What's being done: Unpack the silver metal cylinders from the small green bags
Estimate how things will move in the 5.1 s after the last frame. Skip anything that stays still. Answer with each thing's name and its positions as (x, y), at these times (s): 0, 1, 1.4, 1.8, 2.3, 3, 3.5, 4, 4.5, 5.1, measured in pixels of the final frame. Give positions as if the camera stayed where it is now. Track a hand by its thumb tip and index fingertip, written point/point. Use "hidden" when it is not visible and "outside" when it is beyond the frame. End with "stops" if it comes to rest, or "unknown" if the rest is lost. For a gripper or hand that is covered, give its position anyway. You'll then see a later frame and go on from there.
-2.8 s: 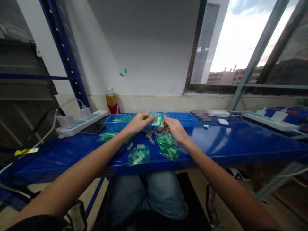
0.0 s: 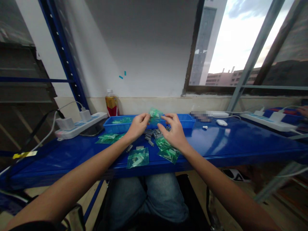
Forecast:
small green bag of metal cylinders: (154, 116) (156, 123) (161, 121) (159, 117) (153, 117) (132, 120) stops
left hand: (152, 116)/(152, 122) (156, 119)/(154, 127) (157, 126)/(161, 123) (158, 121)/(159, 125) (147, 114)/(147, 120) (128, 117)/(129, 117) (130, 119)/(128, 120) stops
right hand: (159, 125)/(159, 119) (162, 129)/(154, 124) (162, 118)/(161, 125) (163, 121)/(159, 119) (159, 129)/(154, 124) (155, 133)/(154, 129) (152, 140)/(152, 135) (152, 141)/(152, 138) stops

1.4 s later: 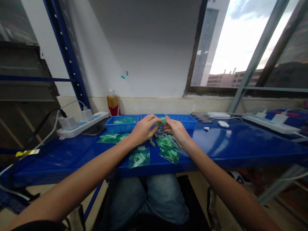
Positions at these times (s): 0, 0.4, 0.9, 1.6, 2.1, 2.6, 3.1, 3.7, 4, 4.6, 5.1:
small green bag of metal cylinders: (162, 121) (160, 117) (154, 117) (133, 120) (133, 120) (133, 120) (133, 120) (133, 120) (133, 120) hidden hidden
small green bag of metal cylinders: (140, 158) (140, 158) (140, 158) (140, 158) (140, 158) (140, 158) (140, 158) (140, 158) (140, 158) (145, 132) (142, 135)
left hand: (158, 126)/(162, 123) (160, 121)/(160, 125) (148, 114)/(148, 120) (129, 117)/(130, 117) (131, 119)/(129, 120) (132, 119)/(129, 120) (132, 119)/(130, 120) (132, 119)/(130, 120) (132, 119)/(130, 120) (138, 121)/(139, 122) (140, 130)/(136, 137)
right hand: (164, 118)/(162, 125) (164, 121)/(160, 119) (161, 129)/(155, 124) (157, 133)/(155, 129) (153, 140)/(153, 135) (153, 141)/(153, 138) (153, 141)/(153, 138) (153, 140)/(153, 138) (145, 162)/(142, 148) (152, 134)/(148, 130) (146, 139)/(143, 132)

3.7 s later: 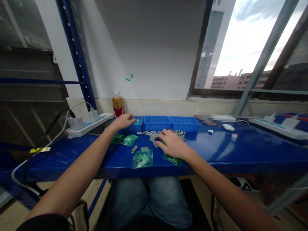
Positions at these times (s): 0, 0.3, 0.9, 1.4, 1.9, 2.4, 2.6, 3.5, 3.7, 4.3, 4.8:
small green bag of metal cylinders: (143, 159) (143, 159) (148, 133) (146, 136) (146, 130) (156, 110) (157, 115) (149, 117) (147, 118) (152, 117) (158, 119)
left hand: (136, 120)/(133, 121) (136, 120)/(134, 121) (142, 122)/(142, 124) (144, 131)/(140, 138) (141, 128)/(140, 129) (150, 111)/(152, 111) (150, 120)/(154, 118) (147, 113)/(148, 111) (144, 115)/(146, 110) (147, 115)/(152, 116) (151, 121)/(158, 118)
right hand: (156, 141)/(156, 140) (149, 163)/(145, 149) (155, 135)/(151, 132) (150, 141)/(147, 134) (146, 154)/(148, 149) (160, 103)/(160, 107) (158, 115)/(158, 109) (154, 120)/(150, 120) (154, 121)/(150, 121) (161, 112)/(159, 119) (164, 112)/(161, 117)

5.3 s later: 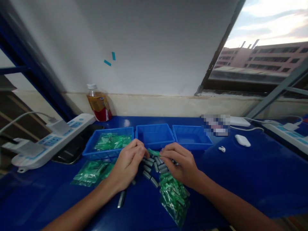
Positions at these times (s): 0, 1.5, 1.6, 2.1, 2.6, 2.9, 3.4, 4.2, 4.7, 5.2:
small green bag of metal cylinders: (154, 153) (153, 148) (154, 150) (155, 153) (156, 154) (155, 153) (156, 153) (155, 154) (152, 155) (151, 158)
left hand: (145, 147)/(149, 159) (148, 151)/(147, 155) (148, 153)/(148, 155) (150, 156)/(149, 159) (151, 158)/(152, 160) (151, 158)/(152, 160) (151, 157)/(152, 158) (150, 157)/(151, 161) (144, 160)/(148, 160) (146, 165)/(149, 165)
right hand: (164, 156)/(160, 157) (158, 160)/(155, 153) (158, 161)/(154, 157) (156, 164)/(154, 165) (155, 169)/(153, 170) (156, 164)/(154, 166) (157, 166)/(154, 168) (156, 168)/(154, 170) (155, 167)/(151, 167) (153, 166)/(152, 171)

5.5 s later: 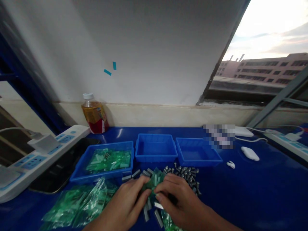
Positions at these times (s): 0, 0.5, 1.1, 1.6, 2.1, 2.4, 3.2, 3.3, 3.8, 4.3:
small green bag of metal cylinders: (155, 182) (155, 183) (162, 183) (156, 178) (155, 182) (159, 175) (160, 170) (162, 173) (152, 184) (154, 182)
left hand: (149, 191)/(153, 192) (150, 184)/(150, 186) (149, 185)/(153, 181) (147, 186)/(153, 182) (152, 177)/(150, 181) (157, 177)/(152, 180) (153, 177)/(151, 176) (152, 181)/(153, 173) (141, 187)/(147, 185) (145, 190)/(150, 172)
right hand: (159, 195)/(158, 201) (160, 196)/(158, 200) (170, 179)/(164, 190) (158, 177)/(153, 173) (166, 186)/(153, 187) (171, 184)/(157, 184) (169, 179)/(165, 162) (165, 187)/(162, 173) (160, 186)/(162, 195) (167, 178)/(153, 173)

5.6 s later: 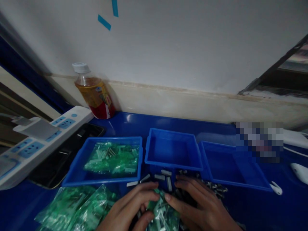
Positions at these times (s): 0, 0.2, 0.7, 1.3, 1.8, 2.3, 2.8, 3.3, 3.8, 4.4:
small green bag of metal cylinders: (163, 214) (163, 210) (159, 176) (163, 164) (171, 159) (178, 170) (164, 160) (174, 168) (167, 141) (131, 146)
left hand: (148, 214)/(159, 200) (148, 210)/(157, 194) (146, 212)/(151, 192) (154, 225)/(156, 193) outside/(163, 190) (171, 206)/(181, 194) (170, 193)/(158, 187) (162, 214)/(169, 200) (115, 179)/(113, 130) (129, 166)/(132, 132)
right hand: (182, 204)/(166, 196) (184, 207)/(168, 192) outside/(174, 206) (175, 204)/(176, 195) (186, 224)/(175, 193) (211, 215)/(185, 202) (185, 196)/(168, 182) (189, 206)/(170, 189) (181, 177)/(165, 155) (200, 173)/(200, 149)

